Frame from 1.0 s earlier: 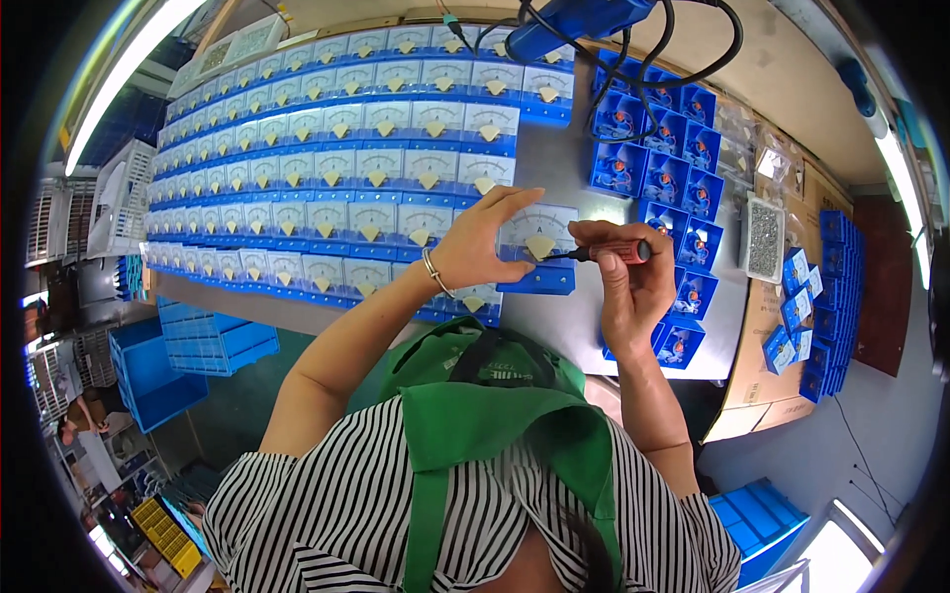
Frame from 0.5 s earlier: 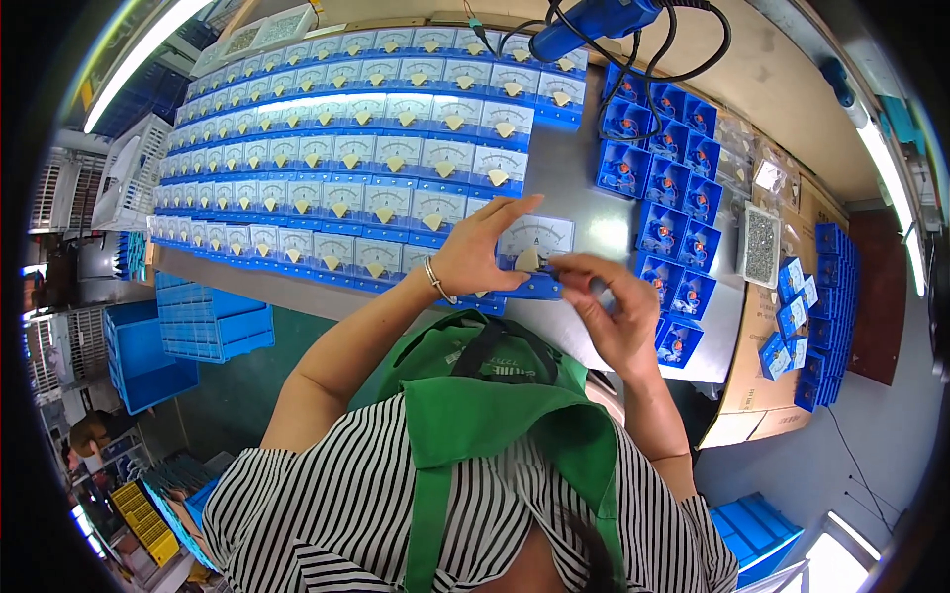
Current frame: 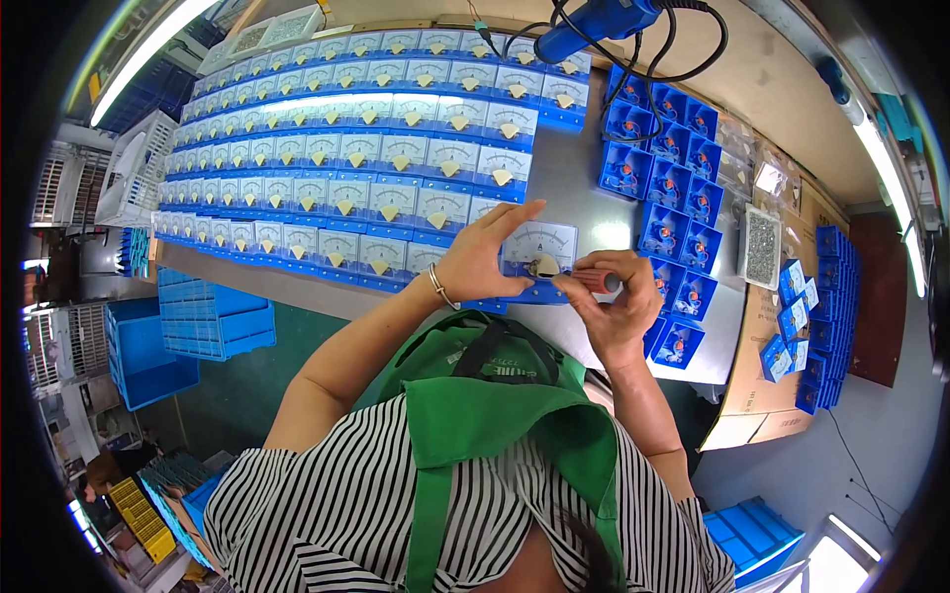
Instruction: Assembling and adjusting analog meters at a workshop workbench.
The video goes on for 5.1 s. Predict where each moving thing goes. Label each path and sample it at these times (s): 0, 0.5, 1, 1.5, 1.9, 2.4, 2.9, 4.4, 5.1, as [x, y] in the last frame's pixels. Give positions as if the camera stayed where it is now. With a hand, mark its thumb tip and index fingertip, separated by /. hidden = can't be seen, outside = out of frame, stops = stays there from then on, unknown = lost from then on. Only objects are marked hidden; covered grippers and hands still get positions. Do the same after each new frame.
blue analog ammeter: [537, 262] [528, 261] [531, 254] [541, 237] [610, 222] [619, 220] stops
blue analog ammeter: [563, 102] [563, 102] [563, 102] [563, 102] [563, 102] [573, 123] [575, 243] [546, 263] [537, 273]
red-handled screwdriver: [582, 279] [568, 274] [588, 260] [622, 255] [606, 251] [612, 254] [565, 310] [608, 269] [578, 296]
left hand: [526, 284]/[542, 204] [520, 282]/[533, 203] [519, 274]/[532, 198] [528, 258]/[540, 192] [547, 190]/[565, 150] [559, 132]/[566, 105] [552, 264]/[572, 184] [531, 282]/[550, 206] [524, 293]/[545, 216]
right hand: [552, 277]/[598, 265] [558, 285]/[577, 258] [580, 259]/[594, 244] [642, 237]/[639, 230] [594, 246]/[602, 250] [596, 244]/[598, 237] [571, 267]/[565, 261] [609, 267]/[623, 245] [563, 313]/[568, 273]

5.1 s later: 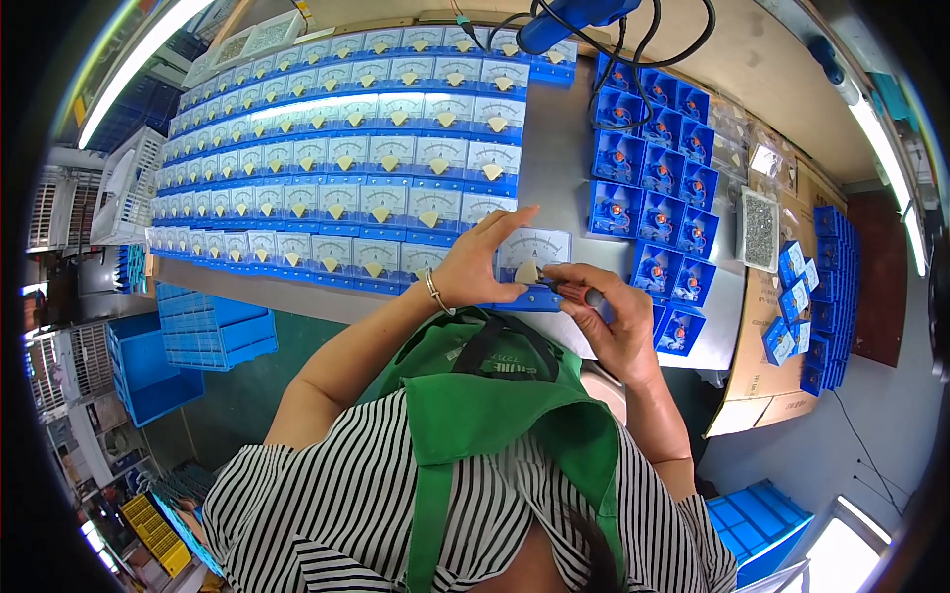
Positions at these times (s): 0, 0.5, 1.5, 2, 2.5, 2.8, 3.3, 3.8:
blue analog ammeter: [531, 268] [529, 268] [531, 259] [567, 291] [576, 294] [568, 294] stops
red-handled screwdriver: [573, 291] [574, 278] [625, 272] [665, 310] [615, 304] hidden hidden hidden
left hand: [519, 288]/[536, 210] [519, 288]/[532, 209] [523, 280]/[552, 221] [570, 288]/[559, 245] [551, 323]/[566, 224] [546, 324]/[558, 221] unknown
right hand: [558, 308]/[561, 268] [551, 282]/[583, 263] [634, 261]/[638, 253] [689, 287]/[688, 285] [584, 301]/[578, 293] [561, 311]/[558, 295] [557, 319]/[557, 297] [554, 320]/[556, 299]

